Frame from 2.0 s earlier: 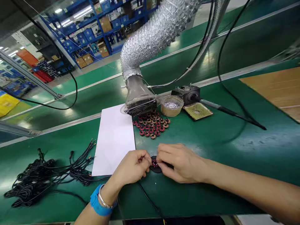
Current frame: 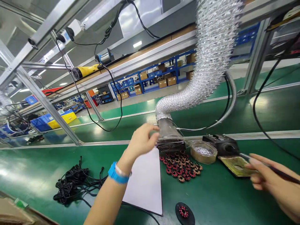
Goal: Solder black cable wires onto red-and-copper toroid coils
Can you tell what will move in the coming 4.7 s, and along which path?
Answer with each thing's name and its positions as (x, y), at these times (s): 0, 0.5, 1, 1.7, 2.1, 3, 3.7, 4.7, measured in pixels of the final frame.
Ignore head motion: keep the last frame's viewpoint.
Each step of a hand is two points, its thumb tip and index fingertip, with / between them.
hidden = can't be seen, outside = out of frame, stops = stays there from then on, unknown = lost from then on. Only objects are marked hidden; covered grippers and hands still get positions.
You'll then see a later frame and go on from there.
soldering iron: (272, 169) (255, 173) (227, 180) outside outside (192, 194) (187, 206) (211, 197)
thin silver solder wire: hidden hidden (137, 111) (152, 187) (150, 184) (125, 135) (135, 153) (136, 152)
bundled black cable: (99, 184) hidden hidden (111, 196) (110, 194) (110, 192) (106, 199) (106, 196)
left hand: (157, 135)/(159, 132) (157, 118)/(155, 116) (164, 135)/(162, 138) outside/(179, 224) outside (173, 194)/(175, 203) (173, 202)/(175, 211) (174, 202)/(176, 210)

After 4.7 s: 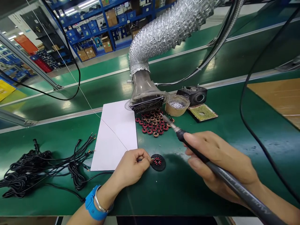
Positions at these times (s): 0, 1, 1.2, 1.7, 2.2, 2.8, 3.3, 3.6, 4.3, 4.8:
soldering iron: (213, 167) (173, 171) (173, 169) (219, 179) (215, 176) (212, 179) (211, 190) (217, 190) (214, 189) (220, 189)
thin silver solder wire: (104, 122) (107, 122) (107, 123) (108, 124) (108, 123) stops
bundled black cable: (78, 175) (79, 175) (78, 175) (80, 174) (81, 175) (81, 174) stops
left hand: (148, 159)/(150, 165) (149, 163)/(149, 170) (151, 163)/(151, 171) (148, 160)/(149, 166) (148, 159)/(150, 165) stops
right hand: (190, 157)/(182, 140) (162, 165)/(151, 165) (161, 163)/(152, 166) (190, 167)/(181, 155) (191, 168)/(184, 166) (189, 174)/(180, 167) (191, 182)/(178, 175) (193, 181)/(182, 173) (193, 182)/(181, 173) (194, 180)/(184, 169)

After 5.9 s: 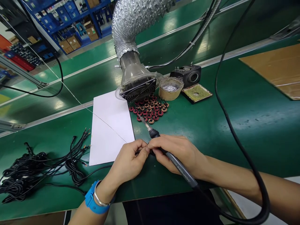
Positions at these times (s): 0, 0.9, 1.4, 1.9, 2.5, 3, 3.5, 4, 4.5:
soldering iron: (171, 157) (169, 154) (215, 166) (222, 161) (223, 163) (221, 164) (228, 171) (231, 170) (173, 150)
bundled black cable: (75, 173) (78, 172) (80, 169) (82, 170) stops
right hand: (159, 148)/(150, 149) (159, 147)/(150, 145) (182, 153)/(176, 141) (195, 155)/(188, 150) (195, 157)/(188, 152) (194, 158)/(186, 153) (199, 165)/(190, 156) (201, 163)/(192, 152) (162, 144)/(154, 144)

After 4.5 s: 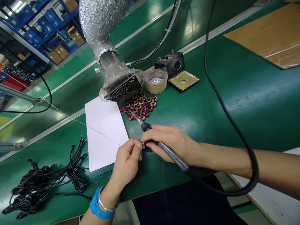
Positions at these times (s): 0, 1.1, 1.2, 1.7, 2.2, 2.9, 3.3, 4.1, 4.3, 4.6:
soldering iron: (162, 146) (165, 155) (165, 155) (177, 150) (212, 137) (207, 142) (211, 146) (221, 131) (212, 95) (199, 97)
bundled black cable: (76, 179) (77, 180) (77, 179) (79, 180) (81, 176) (83, 174) (83, 174) (80, 177) (78, 178) (77, 180)
left hand: (141, 142)/(142, 152) (143, 143)/(143, 154) (144, 143)/(144, 155) (148, 142)/(146, 149) (149, 139)/(146, 146) (148, 140)/(147, 147) (149, 140)/(147, 147) (147, 141)/(147, 149) (145, 144)/(146, 151) (148, 146)/(145, 149)
right hand: (152, 141)/(144, 143) (151, 147)/(142, 146) (152, 146)/(143, 146) (163, 141)/(151, 142) (185, 138)/(178, 134) (182, 143)/(175, 140) (185, 146)/(177, 142) (189, 130)/(181, 122) (184, 96)/(179, 83) (178, 97)/(172, 88)

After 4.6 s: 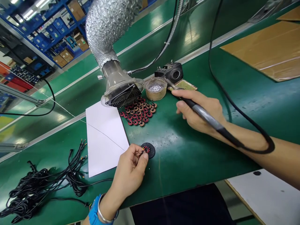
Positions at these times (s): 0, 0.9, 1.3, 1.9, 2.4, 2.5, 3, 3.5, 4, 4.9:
soldering iron: (196, 108) (165, 148) (164, 140) (166, 151) (164, 145) (163, 144) (164, 146) (164, 146) (165, 149) (171, 155)
thin silver solder wire: (94, 128) (101, 130) (89, 118) (97, 112) (99, 120) (99, 124) (99, 120) (98, 120) (99, 119) (94, 115)
red-and-copper toroid coil: (147, 149) (149, 149) (155, 152) (156, 151) (157, 151) (157, 150) (159, 150) (158, 150) (159, 154) (159, 155)
bundled black cable: (76, 184) (75, 183) (69, 187) (70, 185) (70, 186) (70, 187) (70, 186) (70, 186) (70, 186) (61, 196)
left hand: (147, 153)/(144, 156) (146, 159)/(143, 151) (143, 156)/(145, 156) (146, 160)/(150, 157) (144, 158)/(146, 157) (143, 158)/(146, 157) (146, 159)/(149, 158) stops
right hand: (176, 106)/(170, 97) (153, 150)/(147, 145) (154, 157)/(146, 140) (154, 152)/(146, 151) (156, 156)/(144, 148) (157, 156)/(145, 148) (155, 157)/(144, 149) (152, 156)/(143, 147) (156, 158)/(143, 148) (155, 156)/(145, 153)

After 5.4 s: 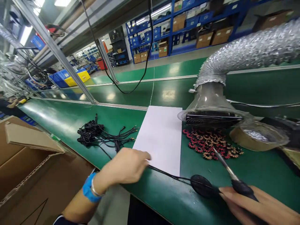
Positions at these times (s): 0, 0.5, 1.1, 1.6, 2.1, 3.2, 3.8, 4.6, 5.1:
soldering iron: (244, 192) (226, 173) (165, 123) (224, 166) (264, 172) (238, 192) (231, 194) (240, 194) (242, 193)
thin silver solder wire: (152, 97) (113, 104) (123, 95) (112, 104) (141, 130) (172, 112) (174, 114) (175, 116) (176, 116)
red-and-copper toroid coil: hidden hidden hidden hidden hidden (214, 179) (207, 177) (211, 178) (213, 179)
round black holder disc: (202, 186) (202, 186) (202, 186) (202, 186) (202, 186) (200, 180) (194, 178) (199, 175) (206, 181)
bundled black cable: (152, 167) (108, 126) (121, 115) (119, 111) stops
bundled black cable: (105, 153) (105, 153) (105, 153) (105, 153) (130, 154) (139, 159) (143, 157) stops
left hand: (145, 164)/(151, 161) (102, 127)/(107, 122) (120, 120)/(120, 117) (105, 120)/(105, 121) (133, 158)/(134, 158) (198, 182)/(197, 171) (195, 184)/(200, 174) (204, 180)/(196, 183) (206, 177)/(196, 181)

